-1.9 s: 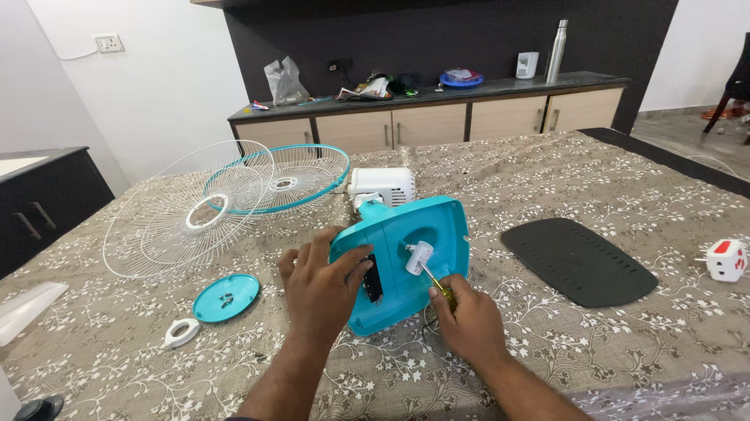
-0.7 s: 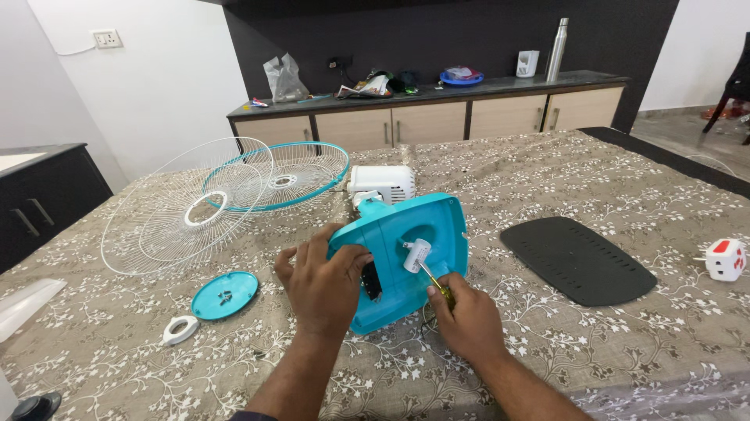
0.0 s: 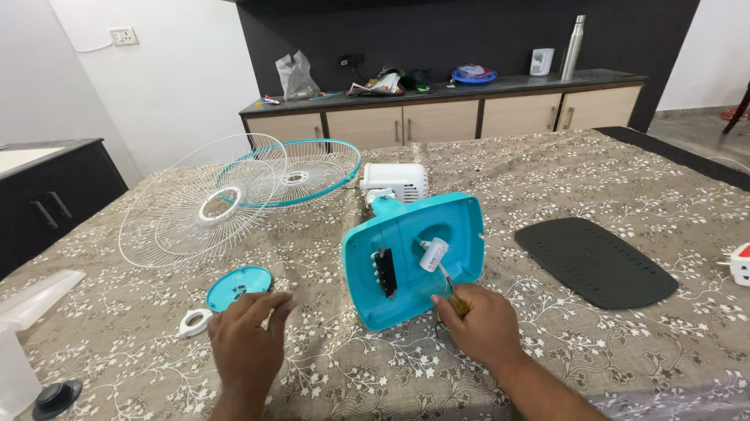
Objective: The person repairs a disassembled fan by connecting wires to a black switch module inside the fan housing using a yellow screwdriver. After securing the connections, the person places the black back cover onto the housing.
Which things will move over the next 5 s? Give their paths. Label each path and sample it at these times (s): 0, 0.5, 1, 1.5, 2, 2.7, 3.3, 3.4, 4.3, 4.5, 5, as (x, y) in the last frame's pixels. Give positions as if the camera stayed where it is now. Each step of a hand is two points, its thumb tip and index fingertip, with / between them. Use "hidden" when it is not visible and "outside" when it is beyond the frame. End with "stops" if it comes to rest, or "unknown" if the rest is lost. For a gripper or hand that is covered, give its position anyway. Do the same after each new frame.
yellow screwdriver: (455, 296) (397, 289) (402, 289) (419, 318) (436, 347) (492, 330) (538, 317) stops
black switch module: (384, 272) (386, 270) (393, 268) (404, 302) (403, 326) (401, 350) (407, 341) (407, 337) (434, 335) (421, 335) (400, 335)
bunch of thin fan wires: (448, 281) (448, 281) (448, 281) (448, 281) (448, 281) (448, 281) (470, 297) (473, 297) (467, 294) (464, 296) (464, 302)
left hand: (291, 303)/(286, 298) (281, 336)/(277, 330) (279, 333)/(279, 327) (279, 332)/(277, 324) (306, 317)/(298, 309) (393, 341)/(387, 329) (399, 350)/(390, 332) (397, 341)/(389, 328) (436, 349)/(410, 317) (423, 348)/(417, 309) (404, 324)/(395, 296)
right hand: (436, 300)/(460, 314) (379, 299)/(402, 264) (394, 288)/(404, 271) (404, 325)/(419, 307) (416, 355)/(423, 325) (501, 310)/(497, 288) (451, 326)/(449, 320) (458, 320)/(456, 313) (446, 331)/(442, 319) (446, 332)/(438, 313) (448, 332)/(445, 321)

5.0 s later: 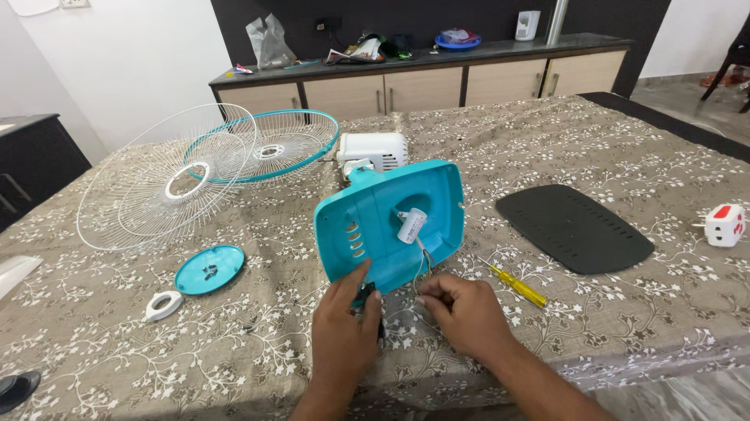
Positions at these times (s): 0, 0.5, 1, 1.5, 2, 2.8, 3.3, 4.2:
black switch module: (371, 306) (387, 300) (386, 303) (381, 296) (380, 299) (386, 297) stops
left hand: (377, 295)/(368, 268) (406, 302)/(403, 295) (403, 302)/(400, 295) (399, 295)/(396, 293) (398, 309)/(347, 261) (395, 306)/(383, 288) (396, 308)/(385, 291) (399, 310)/(389, 300)

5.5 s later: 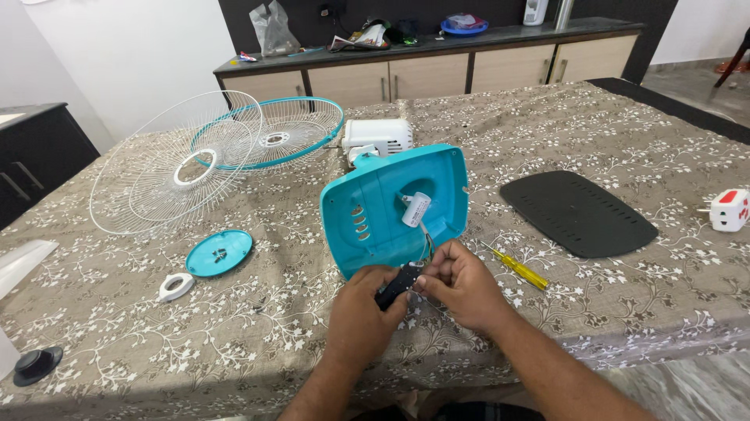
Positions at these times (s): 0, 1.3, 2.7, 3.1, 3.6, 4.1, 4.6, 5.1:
black switch module: (397, 285) (392, 281) (383, 275) (384, 271) (410, 266) stops
left hand: (406, 297)/(395, 275) (405, 292)/(385, 277) (397, 285)/(372, 273) (399, 283)/(370, 267) (422, 277)/(397, 253) (424, 281)/(399, 255) stops
right hand: (422, 280)/(434, 267) (447, 258)/(454, 244) (425, 264)/(423, 256) (433, 261)/(426, 255) (428, 266)/(424, 258) stops

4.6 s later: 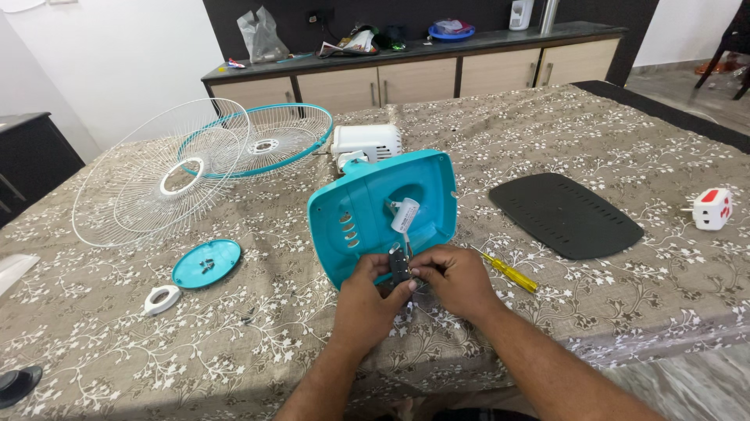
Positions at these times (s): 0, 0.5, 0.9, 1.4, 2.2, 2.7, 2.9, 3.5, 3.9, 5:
left hand: (411, 285)/(390, 263) (411, 285)/(391, 262) (412, 286)/(391, 262) (407, 282)/(375, 256) (405, 280)/(375, 256) (404, 280)/(375, 256) (404, 279)/(374, 257) (405, 281)/(375, 258) (406, 282)/(377, 257) (413, 286)/(384, 255)
right hand: (416, 272)/(413, 266) (415, 270)/(413, 265) (414, 272)/(412, 266) (416, 267)/(414, 260) (415, 267)/(416, 260) (419, 262)/(414, 257) (419, 265)/(416, 261) (421, 264)/(417, 261) (424, 266)/(412, 248) (418, 272)/(414, 266)

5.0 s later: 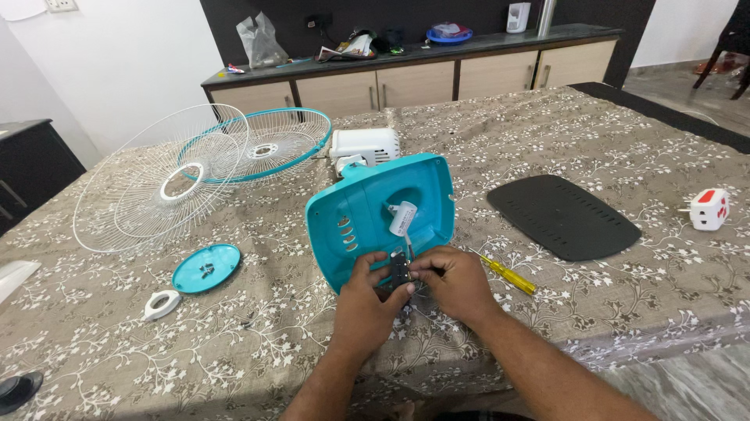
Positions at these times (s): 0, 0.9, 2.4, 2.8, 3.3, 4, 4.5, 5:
black switch module: (398, 272) (397, 272) (399, 270) (399, 273) (402, 274) (382, 270) stops
left hand: (411, 288)/(382, 258) (411, 287)/(384, 258) (412, 287)/(379, 258) (413, 290)/(379, 258) (414, 291)/(388, 257) (396, 281)/(366, 254) stops
right hand: (416, 274)/(413, 268) (413, 274)/(431, 251) (414, 277)/(432, 256) (416, 274)/(432, 256) (418, 275)/(426, 253) (427, 268)/(428, 246) (421, 278)/(421, 279) (420, 272)/(421, 271)

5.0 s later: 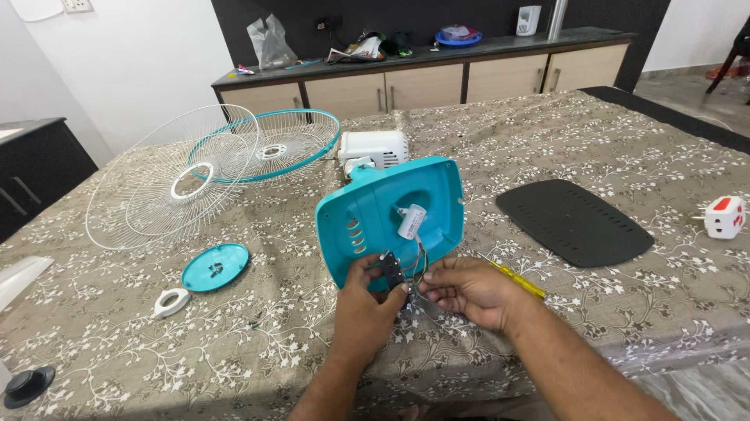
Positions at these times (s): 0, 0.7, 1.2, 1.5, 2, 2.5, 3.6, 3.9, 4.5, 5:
left hand: (405, 287)/(378, 260) (404, 287)/(376, 259) (406, 290)/(374, 265) (405, 292)/(368, 262) (411, 295)/(406, 283) (404, 291)/(401, 285) (403, 290)/(396, 288) (406, 289)/(400, 284) (403, 289)/(397, 288) (398, 297)/(368, 269)
right hand: (430, 275)/(431, 275) (424, 282)/(422, 284) (424, 280)/(423, 286) (422, 280)/(423, 285) (420, 280)/(420, 287) (418, 283)/(419, 287) (420, 275)/(425, 282) (418, 277)/(422, 284) (420, 279)/(422, 257) (418, 282)/(418, 276)

